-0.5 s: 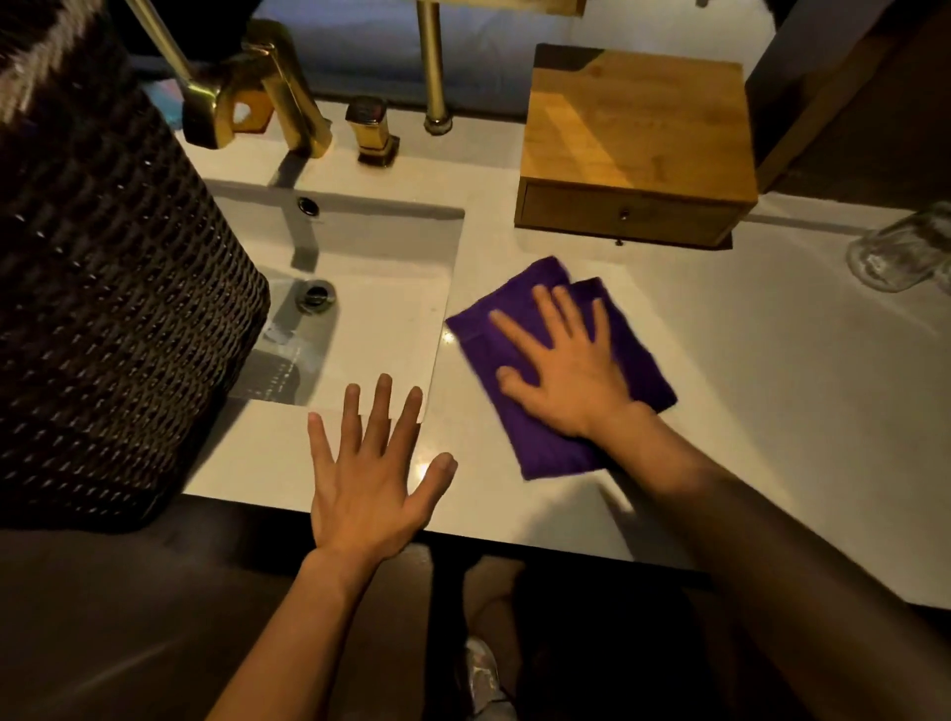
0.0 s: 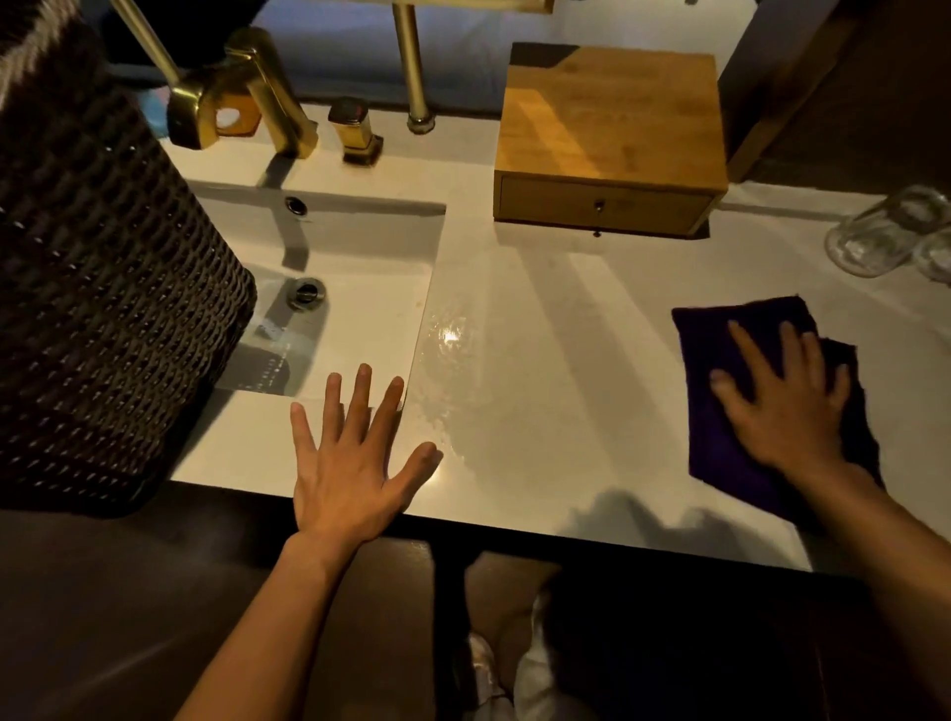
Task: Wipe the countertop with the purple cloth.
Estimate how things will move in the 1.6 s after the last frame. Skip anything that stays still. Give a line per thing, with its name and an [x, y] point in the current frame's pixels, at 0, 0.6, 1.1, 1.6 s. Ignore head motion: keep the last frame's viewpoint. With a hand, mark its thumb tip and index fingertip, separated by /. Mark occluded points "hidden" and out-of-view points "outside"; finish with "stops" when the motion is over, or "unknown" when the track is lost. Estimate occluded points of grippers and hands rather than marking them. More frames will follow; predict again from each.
purple cloth: [776, 404] [732, 459] [892, 401] [910, 399]
left hand: [427, 442]/[395, 375] [523, 462]/[504, 402] [541, 464]/[522, 409] [528, 480]/[518, 427]
right hand: [718, 373]/[741, 330] [680, 472]/[668, 405] [834, 366]/[863, 323] [836, 420]/[869, 385]

